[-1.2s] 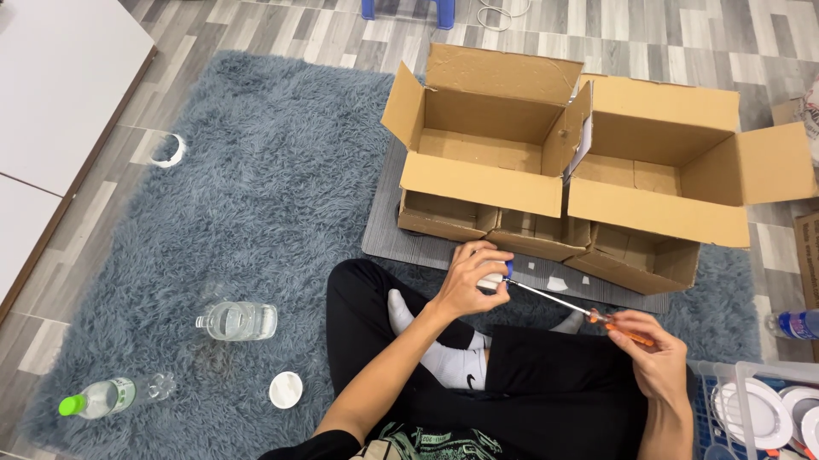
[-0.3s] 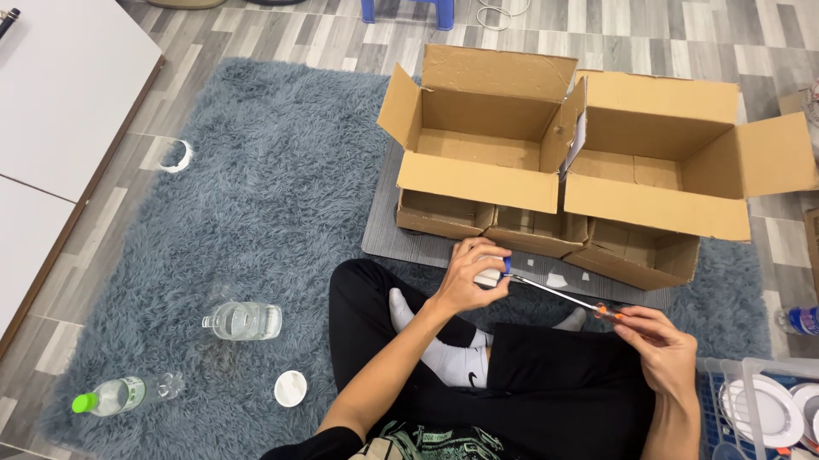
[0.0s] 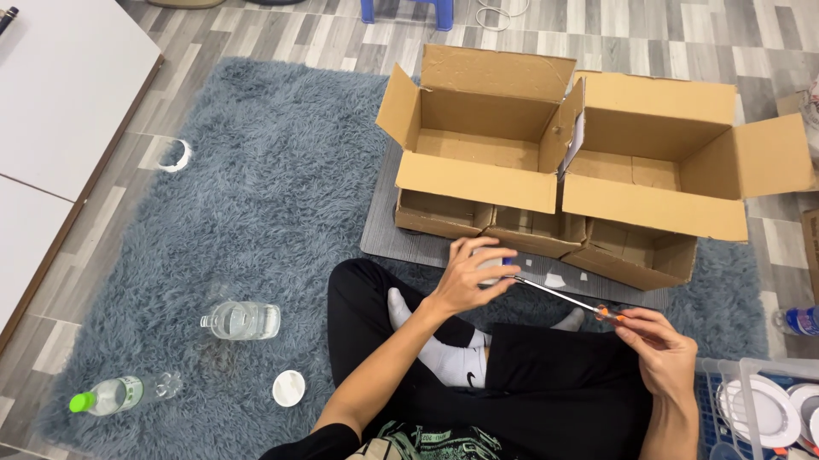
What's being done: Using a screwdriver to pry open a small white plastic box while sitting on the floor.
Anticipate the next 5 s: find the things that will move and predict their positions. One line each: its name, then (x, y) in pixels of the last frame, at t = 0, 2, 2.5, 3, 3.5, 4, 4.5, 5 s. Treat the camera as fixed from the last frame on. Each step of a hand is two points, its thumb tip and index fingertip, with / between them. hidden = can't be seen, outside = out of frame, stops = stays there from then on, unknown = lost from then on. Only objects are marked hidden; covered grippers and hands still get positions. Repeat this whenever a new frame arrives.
orange-handled screwdriver: (600, 310) hidden (610, 335) (598, 315) (591, 312) stops
left hand: (514, 280)/(517, 270) (503, 277)/(506, 257) (504, 291)/(501, 248) (498, 288)/(499, 272) (501, 284)/(501, 274) stops
right hand: (618, 332)/(624, 322) (799, 394)/(787, 375) (663, 330)/(674, 331) (645, 325)/(649, 322) (638, 322)/(642, 320) (634, 313)/(638, 313) (621, 319)/(623, 313) (616, 332)/(624, 321)

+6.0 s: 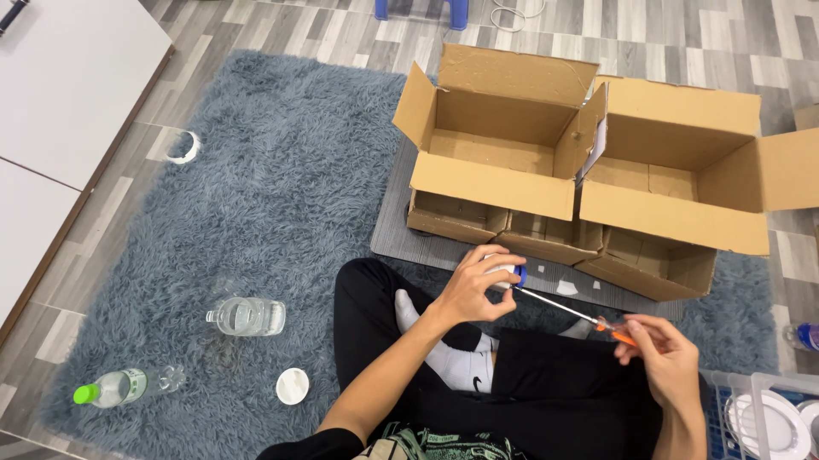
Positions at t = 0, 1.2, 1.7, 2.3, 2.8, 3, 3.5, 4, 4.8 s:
right hand: (631, 324)/(625, 320) (630, 322)/(623, 312) (632, 325)/(619, 313) (616, 343)/(624, 315) (619, 343)/(626, 323) (639, 320)/(620, 318) (618, 330)/(616, 327) (634, 340)/(634, 335) (640, 339)/(644, 340)

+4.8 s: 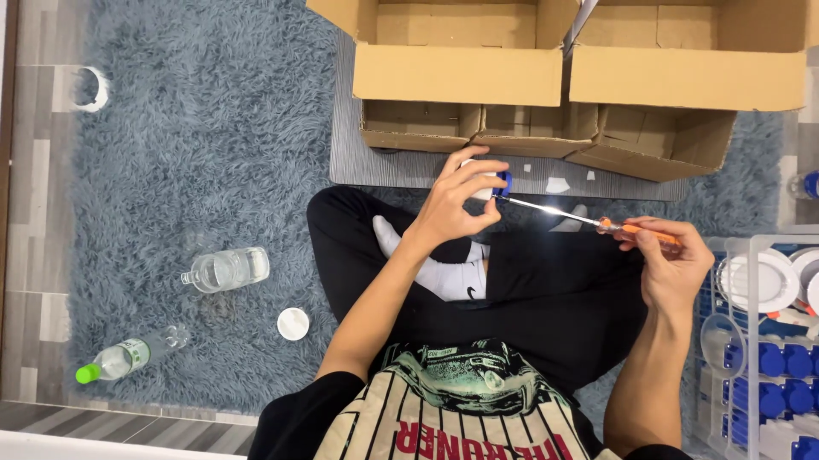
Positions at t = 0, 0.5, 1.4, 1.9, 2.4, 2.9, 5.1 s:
orange-handled screwdriver: (599, 224) (600, 221) (600, 222) (602, 224) (599, 210) (600, 214) (631, 214)
right hand: (642, 229)/(646, 228) (646, 208)/(628, 233) (632, 222)/(628, 227) (636, 221)/(632, 224) (628, 227)/(636, 213) (626, 231)/(641, 211) (656, 233)/(659, 219)

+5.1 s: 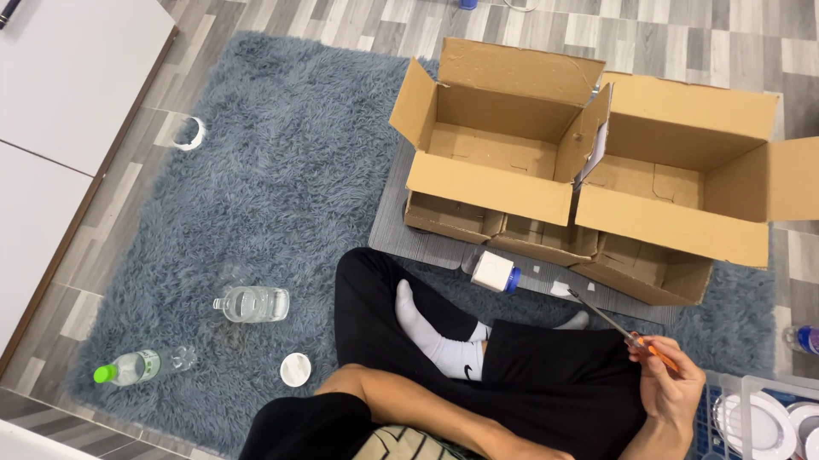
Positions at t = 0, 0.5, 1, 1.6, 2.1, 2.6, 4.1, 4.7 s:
orange-handled screwdriver: (627, 335) (631, 334) (627, 341) (614, 337) (608, 332) (595, 333) (590, 326) (589, 330)
right hand: (649, 357)/(652, 344) (654, 358)/(658, 345) (650, 366)/(653, 353) (640, 363)/(639, 346) (647, 354)/(647, 346) (636, 348)/(633, 343) (617, 343)/(618, 332) (619, 333)/(614, 325)

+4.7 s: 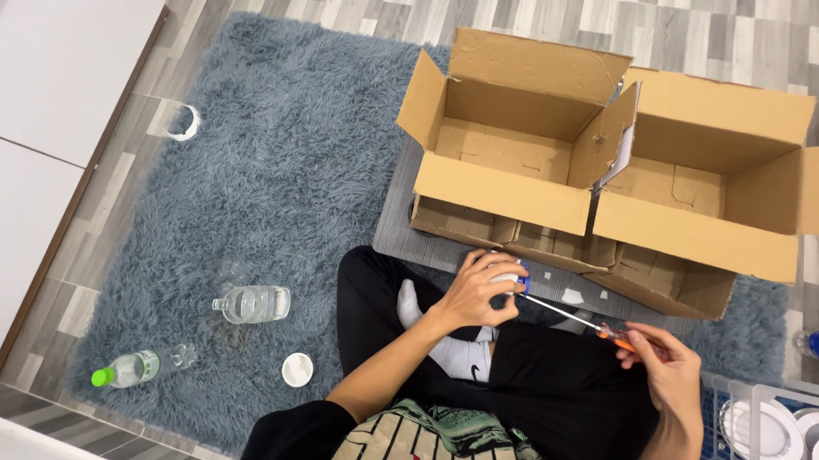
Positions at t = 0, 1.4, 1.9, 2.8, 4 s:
right hand: (631, 335)/(626, 325) (626, 340)/(631, 325) (628, 331)/(623, 333) (633, 337)/(624, 329) (637, 351)/(636, 338)

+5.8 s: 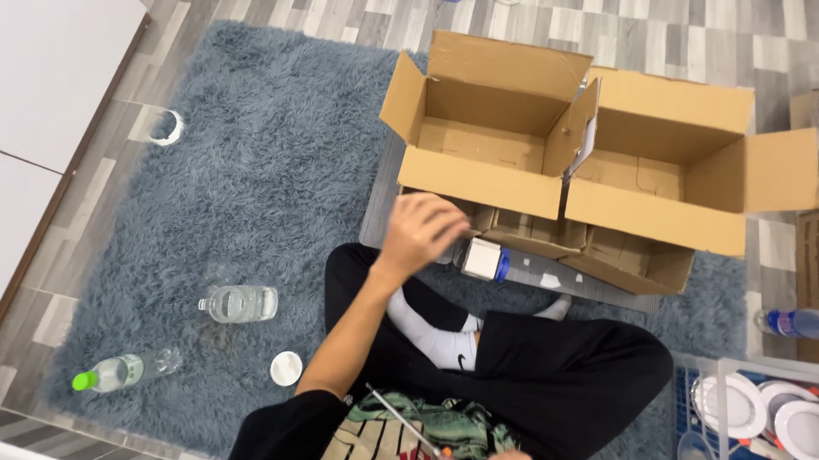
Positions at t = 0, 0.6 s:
orange-handled screwdriver: (433, 446) (445, 434)
left hand: (467, 220)/(462, 217) (476, 277)/(507, 264)
right hand: (466, 446)/outside outside

